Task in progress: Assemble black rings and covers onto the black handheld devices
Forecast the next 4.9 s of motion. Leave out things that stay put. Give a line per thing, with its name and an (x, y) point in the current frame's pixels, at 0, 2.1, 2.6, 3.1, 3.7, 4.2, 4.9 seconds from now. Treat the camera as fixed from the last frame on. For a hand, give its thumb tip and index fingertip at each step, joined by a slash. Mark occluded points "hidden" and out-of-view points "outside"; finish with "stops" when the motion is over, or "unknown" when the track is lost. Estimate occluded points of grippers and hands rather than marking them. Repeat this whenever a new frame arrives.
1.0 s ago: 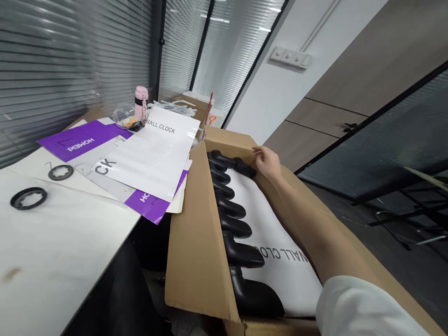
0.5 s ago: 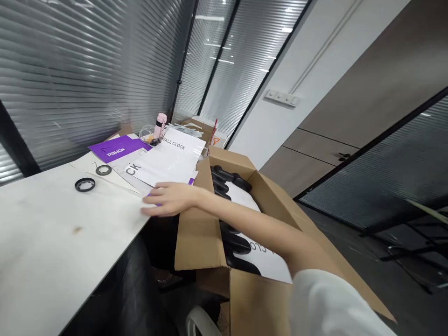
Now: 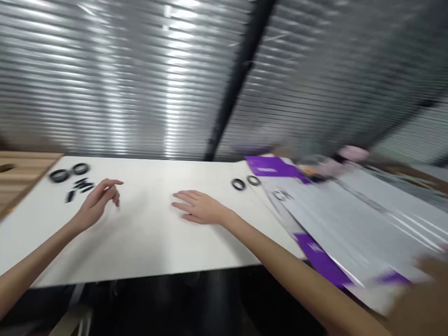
black handheld device: hidden hidden hidden (152, 194) (166, 199) (163, 201) (154, 197)
black plastic ring: (238, 184) (238, 184) (238, 183) (236, 179) (174, 174) (164, 179) (165, 183)
right hand: (175, 215)/(162, 208) (169, 211)/(167, 200) (227, 177)/(230, 175) (234, 177)/(236, 183) (177, 167)/(178, 173) (166, 174)/(173, 182) (164, 175)/(161, 180)

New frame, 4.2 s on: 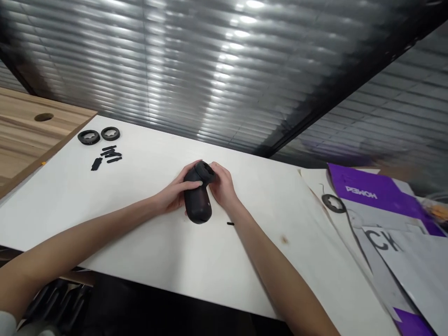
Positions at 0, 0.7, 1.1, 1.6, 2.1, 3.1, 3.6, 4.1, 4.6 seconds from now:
black handheld device: (197, 196) (188, 190) (186, 192) (188, 194) (190, 197) stops
black plastic ring: (205, 171) (209, 180) (209, 182) (205, 179) (208, 181) (211, 183) (211, 184) (209, 185) (212, 182)
left hand: (203, 183)/(201, 162) (198, 172)/(202, 185) (196, 171)/(200, 185) (197, 170)/(199, 170) (202, 174)/(203, 174) (203, 172)/(204, 172) (205, 174)/(208, 173) unknown
right hand: (208, 163)/(214, 175) (210, 167)/(201, 170) (196, 186)/(193, 170) (196, 162)/(190, 159) (199, 162)/(189, 163) (199, 161)/(191, 173) (200, 163)/(194, 172) (201, 161)/(200, 177) (202, 156)/(194, 169)

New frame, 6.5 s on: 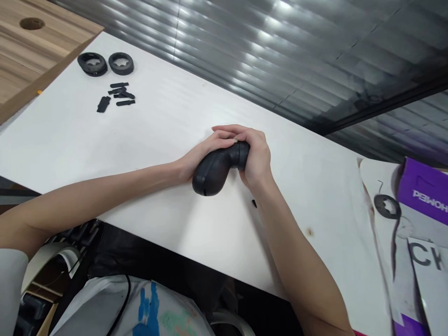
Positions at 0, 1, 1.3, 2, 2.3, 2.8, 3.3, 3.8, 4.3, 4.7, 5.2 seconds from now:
black handheld device: (215, 168) (212, 162) (213, 162) (201, 146) (201, 146) (206, 132) stops
black plastic ring: (243, 155) (236, 152) (239, 152) (230, 134) (233, 138) (240, 131) (242, 136) stops
right hand: (236, 125)/(215, 132) (233, 126)/(231, 134) (239, 127)/(228, 132) (224, 141)/(223, 131) (223, 147)/(229, 131) (228, 140)/(238, 122) (239, 138)/(238, 134) (248, 130)/(234, 130) (238, 137)/(239, 127) (239, 136)/(239, 129) (243, 130)/(236, 136)

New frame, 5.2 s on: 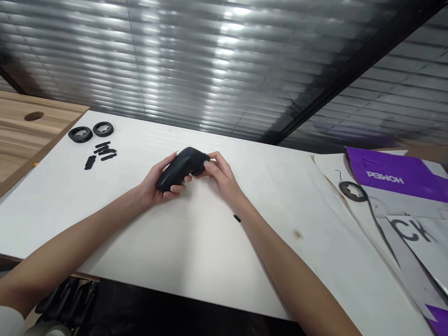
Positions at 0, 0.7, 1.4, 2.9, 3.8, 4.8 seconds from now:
black handheld device: (179, 168) (179, 167) (194, 172) (181, 161) (190, 164) (204, 187)
black plastic ring: (205, 163) (205, 164) (216, 162) (182, 143) (177, 152) (200, 197)
left hand: (176, 155)/(189, 170) (175, 154)/(188, 170) (196, 165)/(200, 170) (189, 160)/(194, 163) (201, 178)/(197, 167) (200, 207)/(208, 174)
right hand: (203, 160)/(204, 164) (200, 163)/(204, 161) (211, 157)/(219, 162) (183, 188)/(183, 160) (202, 161)/(200, 150) (208, 166)/(212, 175)

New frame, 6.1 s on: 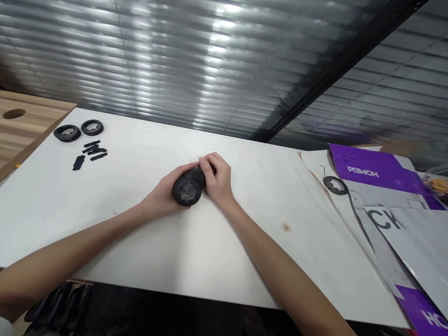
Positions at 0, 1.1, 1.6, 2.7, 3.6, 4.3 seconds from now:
black handheld device: (191, 184) (190, 166) (191, 171) stops
black plastic ring: (186, 192) (179, 185) hidden hidden (176, 191) (177, 192)
left hand: (191, 200)/(199, 163) (190, 173)/(187, 161) (179, 188)/(190, 159) (179, 186)/(188, 161) (192, 182)/(185, 158) (193, 183)/(184, 157)
right hand: (202, 154)/(201, 169) (208, 157)/(207, 153) (197, 154)/(202, 165) (194, 159)/(195, 145) (191, 172)/(192, 163) (189, 172)/(191, 162)

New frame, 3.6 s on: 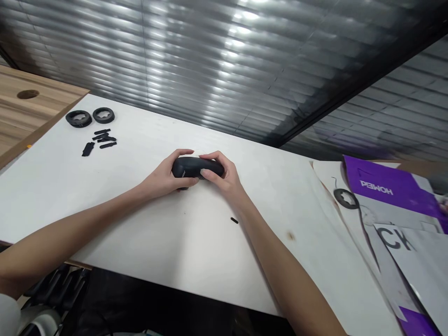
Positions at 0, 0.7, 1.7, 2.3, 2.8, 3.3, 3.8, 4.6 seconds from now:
left hand: (200, 180)/(194, 155) (200, 181)/(193, 154) (199, 182)/(196, 162) (200, 182)/(197, 160) (199, 174)/(193, 153) (193, 162)/(191, 148) (196, 170)/(194, 150) (197, 166)/(194, 151)
right hand: (200, 170)/(201, 161) (199, 169)/(200, 160) (194, 172)/(196, 161) (198, 170)/(196, 160) (205, 165)/(202, 149) (192, 172)/(199, 156) (192, 174)/(196, 157) (192, 175)/(195, 159)

